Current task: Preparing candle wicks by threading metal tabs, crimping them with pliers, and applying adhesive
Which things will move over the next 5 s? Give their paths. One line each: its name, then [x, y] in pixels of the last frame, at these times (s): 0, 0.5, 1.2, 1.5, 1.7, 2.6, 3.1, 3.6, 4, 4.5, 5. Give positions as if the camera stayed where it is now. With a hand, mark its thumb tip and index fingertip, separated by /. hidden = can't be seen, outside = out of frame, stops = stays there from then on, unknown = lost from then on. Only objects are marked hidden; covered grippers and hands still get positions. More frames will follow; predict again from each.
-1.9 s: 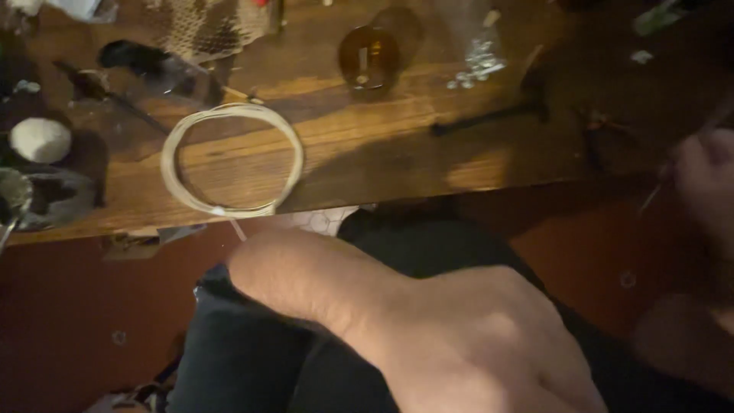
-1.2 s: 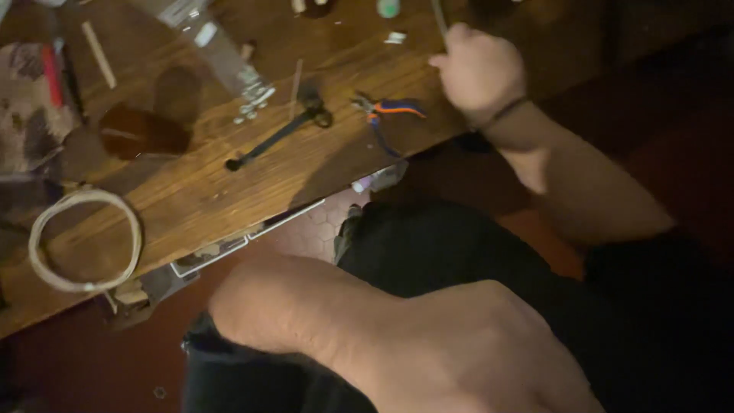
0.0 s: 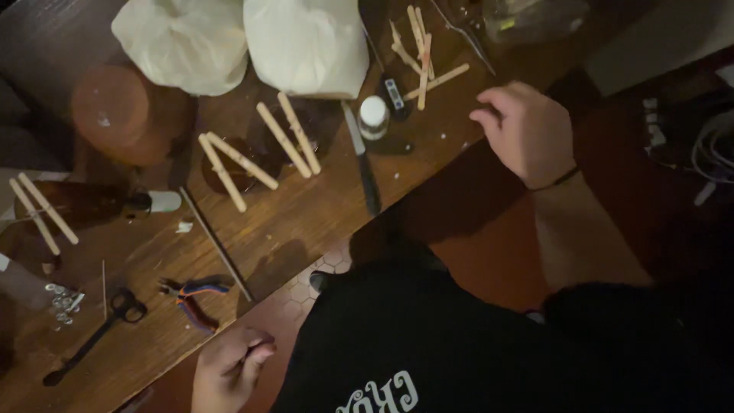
wooden craft stick with a center hole: [437, 81] [427, 87] [459, 140] [352, 271] [230, 333] outside outside outside outside outside outside
left hand: [270, 349]/[271, 348] [279, 349]/[279, 346] [246, 380]/[243, 375] outside outside outside outside outside outside outside outside
right hand: [476, 110]/[482, 102] [457, 66]/[465, 72] [484, 143]/[482, 150] [379, 292]/[381, 288] [256, 357]/[263, 352] outside outside outside outside outside outside

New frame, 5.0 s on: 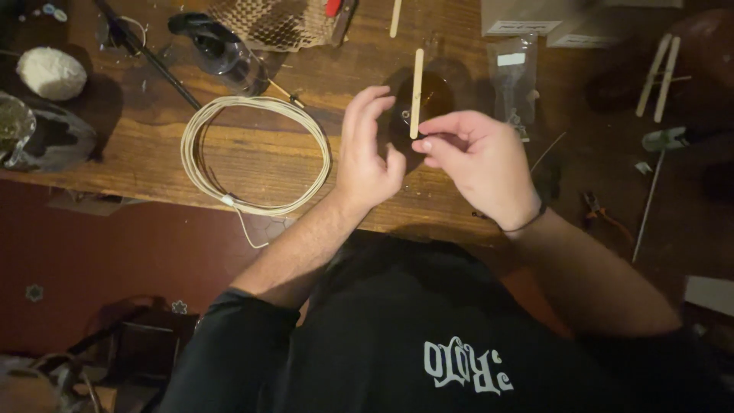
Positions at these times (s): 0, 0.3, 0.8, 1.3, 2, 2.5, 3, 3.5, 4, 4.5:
metal straw: [649, 203] [649, 203] [649, 203] [649, 203] [649, 203] [640, 193] [729, 292] [641, 204] [635, 204] [631, 203]
short candle wick with metal tab: [547, 153] [547, 153] [547, 153] [547, 153] [556, 171] [566, 209] [587, 197] [694, 175] [690, 182] [684, 188]
left hand: [388, 144]/[392, 99] [385, 155]/[387, 118] [462, 218]/[476, 207] [542, 169]/[553, 173] [574, 173]/[574, 171] [576, 206]/[576, 204] [608, 196]/[607, 194] [731, 169]/outside [728, 181]/outside [718, 192]/[722, 183]
right hand: [422, 141]/[421, 125] [416, 233]/[416, 220] [533, 278]/[533, 268] [636, 297]/[631, 286] [658, 290]/[655, 282] [638, 277]/[628, 253] [731, 275]/outside [636, 202]/[658, 199] [626, 205]/[645, 199] [621, 204]/[642, 200]

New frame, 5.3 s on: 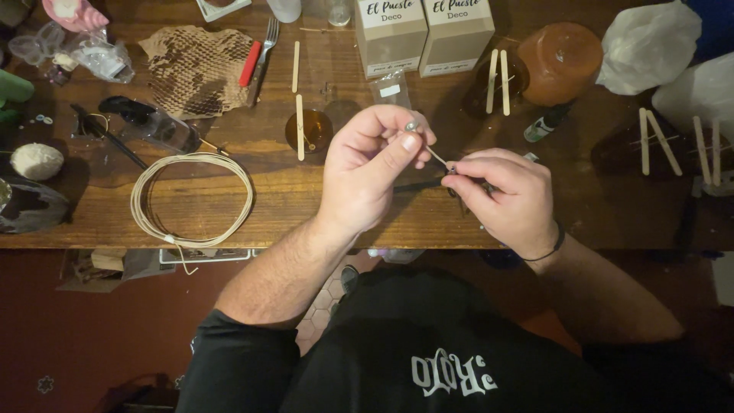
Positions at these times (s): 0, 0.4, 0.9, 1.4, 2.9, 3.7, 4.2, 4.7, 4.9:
metal straw: [476, 181] [475, 182] [452, 196] [399, 213] [413, 197] stops
short candle wick with metal tab: [430, 149] [435, 149] [452, 188] [420, 199] [425, 169] [422, 167] stops
glue bottle with green label and black nozzle: [545, 124] [545, 124] [545, 124] [545, 124] [493, 119] [472, 123] stops
left hand: [415, 135]/[416, 127] [425, 138]/[426, 128] [451, 210]/[448, 169] [427, 214]/[423, 199] [415, 199]/[421, 167] [411, 197]/[415, 165] stops
right hand: [447, 174]/[453, 169] [443, 176]/[452, 169] [442, 194]/[448, 190] [539, 146]/[580, 135] [507, 125]/[484, 110] [477, 124]/[465, 108] [472, 122]/[464, 107] [471, 123]/[458, 109] [472, 120]/[463, 102]

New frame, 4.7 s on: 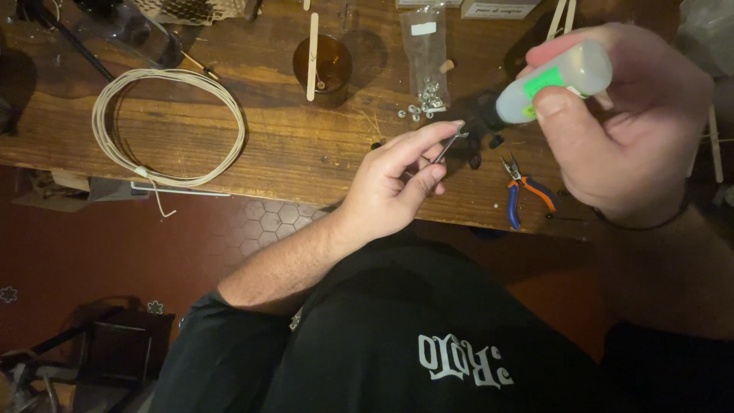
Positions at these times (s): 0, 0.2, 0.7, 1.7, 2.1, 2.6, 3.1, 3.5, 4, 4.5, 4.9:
metal straw: [436, 159] [434, 158] [433, 156] [432, 156] [432, 157] [452, 164] [458, 194] [508, 167] [539, 197] [490, 172] [466, 109]
short candle wick with metal tab: [461, 133] [458, 132] [452, 128] [450, 124] [450, 125] [470, 133] [475, 130] [519, 116] [533, 125] [439, 115] [399, 87]
glue bottle with green label and black nozzle: [545, 87] [551, 82] [547, 84] [573, 78] [656, 70] [692, 136] [601, 100] [596, 104] stops
left hand: [442, 167]/[454, 130] [439, 166]/[452, 130] [438, 167]/[446, 126] [436, 163]/[441, 119] [434, 164]/[440, 131] [454, 167]/[464, 144] [467, 166]/[470, 158] [514, 155]/[513, 149] [544, 170]/[535, 161] [479, 165]/[475, 151] [265, 120]/[254, 95]
right hand: [549, 87]/[537, 65] [552, 84]/[544, 57] [553, 84]/[542, 59] [583, 77]/[574, 50] [698, 86]/[687, 51] [695, 157]/[691, 111] [585, 105]/[599, 98] [554, 201]/[552, 199] [524, 217]/[526, 213] [507, 201]/[510, 179] [489, 110]/[472, 101]

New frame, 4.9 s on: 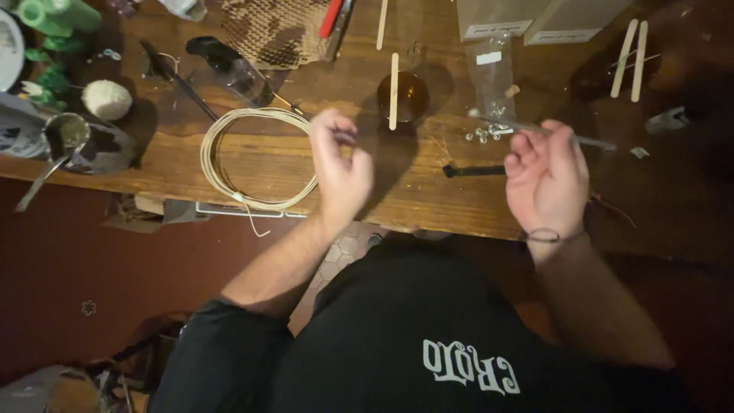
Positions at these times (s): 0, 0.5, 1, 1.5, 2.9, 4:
metal straw: [544, 131] [530, 73] [510, 48] [474, 50] [431, 71] [427, 90]
short candle wick with metal tab: [475, 114] [429, 101] [414, 83] [404, 79] hidden hidden
left hand: [355, 149]/[350, 128] [346, 94]/[346, 82] [351, 97]/[353, 92] [348, 100]/[351, 94] stops
right hand: [568, 131]/[549, 123] [521, 69]/[509, 74] [487, 48]/[478, 62] [438, 65]/[431, 64] [405, 78]/[408, 74] [403, 90]/[403, 85]

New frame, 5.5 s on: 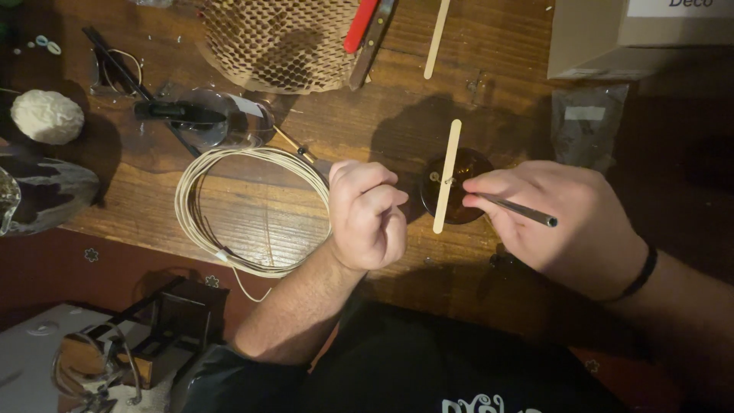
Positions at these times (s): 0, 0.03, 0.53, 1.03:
left hand: [386, 202]/[398, 197] [386, 202]/[399, 197] [385, 201]/[398, 195] [388, 195]/[411, 179]

